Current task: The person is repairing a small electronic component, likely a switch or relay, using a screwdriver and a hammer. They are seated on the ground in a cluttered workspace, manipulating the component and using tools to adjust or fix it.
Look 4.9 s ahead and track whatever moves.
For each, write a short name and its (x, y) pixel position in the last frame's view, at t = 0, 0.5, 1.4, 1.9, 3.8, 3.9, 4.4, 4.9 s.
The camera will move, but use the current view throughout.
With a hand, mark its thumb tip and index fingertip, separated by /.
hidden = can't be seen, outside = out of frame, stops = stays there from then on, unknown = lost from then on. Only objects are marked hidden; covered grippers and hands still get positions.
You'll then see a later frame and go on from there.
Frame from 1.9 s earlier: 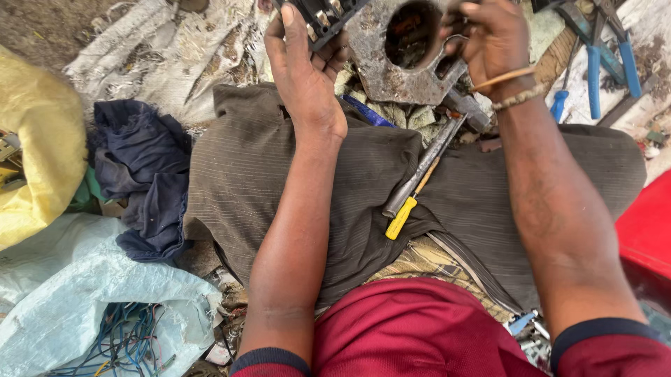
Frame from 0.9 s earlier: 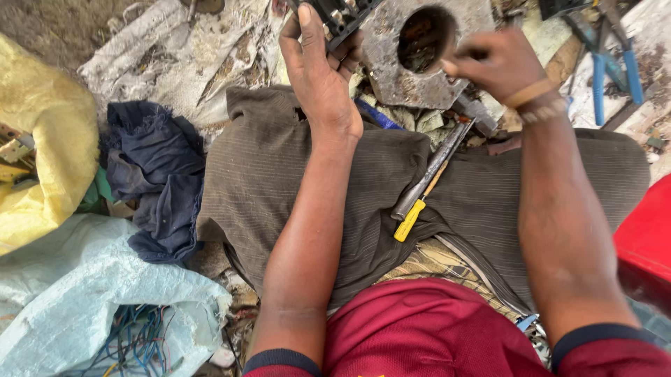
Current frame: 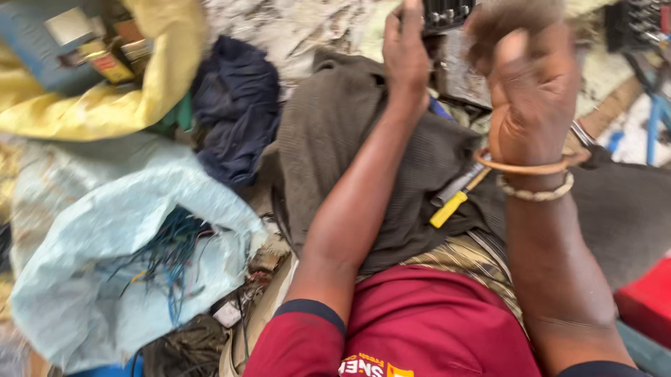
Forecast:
black plastic contactor block: (445, 14) (461, 40) (459, 84) (467, 105) (483, 92) (485, 89) (487, 85) (488, 82)
yellow-handled screwdriver: (459, 199) (459, 199) (489, 188) (644, 172) hidden (592, 60) (622, 61) (610, 61)
left hand: (412, 9)/(420, 7) (468, 52)/(462, 14) (443, 126)/(467, 50) (442, 123)/(491, 78) (463, 114)/(493, 63) (460, 112)/(492, 62) (458, 105)/(496, 55) (459, 103)/(498, 50)
right hand: (513, 57)/(521, 24) (489, 141)/(499, 138) (468, 211)/(465, 202) (644, 200)/outside unknown

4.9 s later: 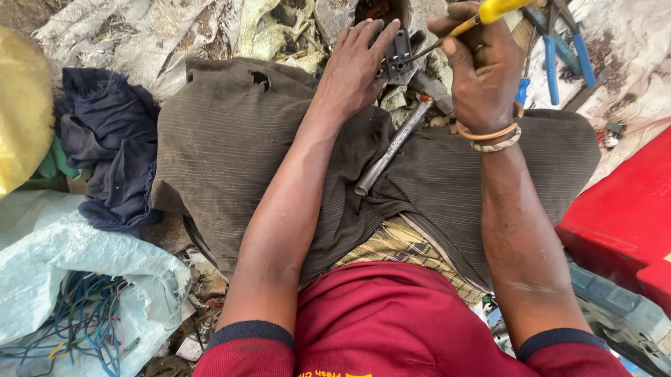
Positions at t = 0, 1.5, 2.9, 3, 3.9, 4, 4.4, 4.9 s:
yellow-handled screwdriver: (482, 17) (492, 28) (476, 68) (473, 74) (479, 51) (491, 57) (486, 48) (439, 50)
left hand: (376, 79)/(396, 19) (372, 66)/(411, 53) (387, 85)/(405, 32) (387, 84)/(405, 31) (383, 69)/(419, 51) (382, 68)/(419, 50) (382, 67)/(418, 53) (386, 82)/(397, 13)
right hand: (440, 38)/(451, 14) (447, 39)/(467, 26) (570, 61)/(530, 48) (565, 80)/(527, 57) (594, 20)/(535, 36) (614, 24)/(553, 46) (607, 19)/(547, 32) (550, 19)/(493, 35)

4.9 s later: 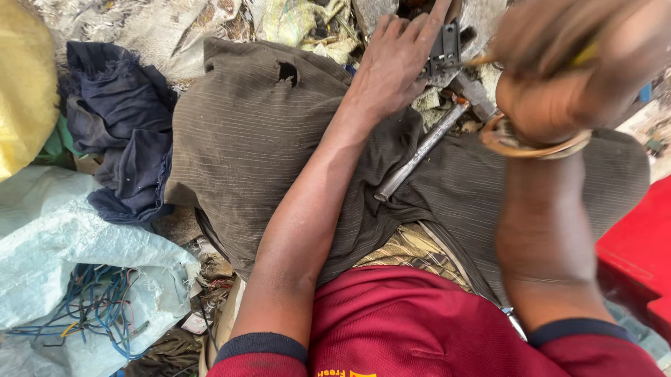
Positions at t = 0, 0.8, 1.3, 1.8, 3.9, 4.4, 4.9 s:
black plastic contactor block: (442, 49) (450, 35) (439, 37) (440, 35) (441, 47) (441, 45) (440, 40)
yellow-handled screwdriver: (493, 59) (515, 21) (514, 31) (492, 29) (509, 31) (480, 33) (460, 51)
left hand: (416, 70)/outside (424, 59)/outside (413, 62)/outside (415, 64)/outside (417, 67)/(448, 25) (398, 62)/(442, 10) (399, 58)/(419, 32)
right hand: (639, 46)/(559, 49) (559, 38)/(556, 19) (493, 34)/(509, 12) (480, 31)/(494, 27) (558, 36)/(576, 42) (542, 49)/(564, 49) (475, 39)/(484, 41)

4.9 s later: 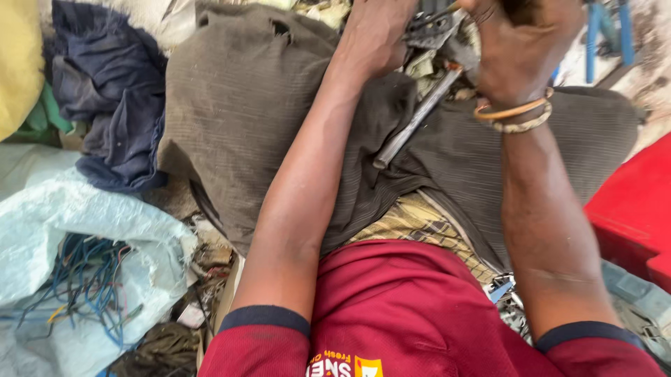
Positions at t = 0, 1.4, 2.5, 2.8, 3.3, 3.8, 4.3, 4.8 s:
black plastic contactor block: (428, 18) (425, 9) (431, 28) (429, 26) (428, 20) (420, 22) (415, 29) (416, 16)
yellow-handled screwdriver: (451, 9) (504, 2) outside hidden hidden hidden outside (442, 111)
left hand: (389, 38)/(407, 11) (387, 31)/outside (387, 45)/outside (391, 42)/outside (386, 40)/outside (386, 40)/outside (381, 46)/outside (396, 49)/outside
right hand: outside (450, 13)/outside outside unknown

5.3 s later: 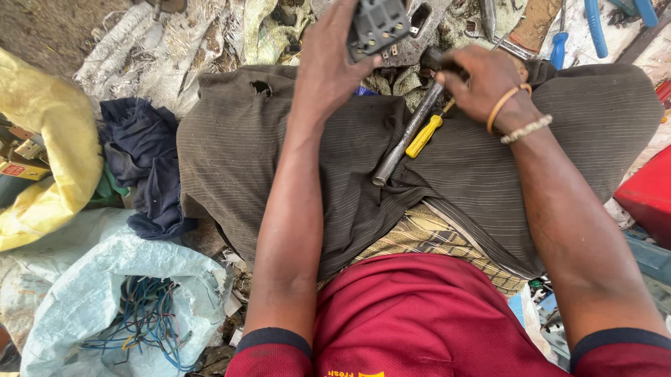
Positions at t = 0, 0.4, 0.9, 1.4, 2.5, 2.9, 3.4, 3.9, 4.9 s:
black plastic contactor block: (377, 25) (347, 18) (354, 17) (360, 14) outside (426, 22) (404, 22) (456, 35) (383, 81)
left hand: (380, 62)/outside (358, 46)/outside (364, 39)/outside (370, 29)/outside (384, 18)/outside (424, 64)/outside (356, 21)/(393, 9) (323, 20)/(352, 28) (349, 34)/(398, 18)
right hand: (437, 80)/(442, 65) (413, 34)/(426, 25) (432, 35)/(438, 24) (433, 33)/(433, 31) outside outside (398, 64)/outside (518, 18)/outside (372, 126)/(404, 75)

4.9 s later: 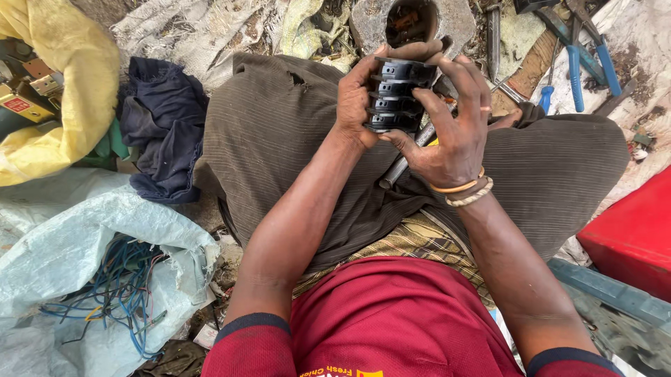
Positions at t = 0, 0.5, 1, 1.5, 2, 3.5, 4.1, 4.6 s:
black plastic contactor block: (401, 95) (404, 98) (467, 92) (440, 114) (450, 125) hidden hidden hidden
left hand: (378, 48)/(424, 43) (384, 53)/(423, 51) outside (306, 34)/(306, 15) (327, 28)/(344, 30) (82, 115)/(49, 113) (89, 146)/(73, 149) (392, 12)/outside
right hand: (382, 135)/(419, 94) (390, 141)/(440, 74) (484, 105)/(474, 79) (458, 115)/(433, 89) (498, 119)/(433, 106) (460, 102)/(463, 95) (434, 130)/(434, 122) (497, 26)/outside

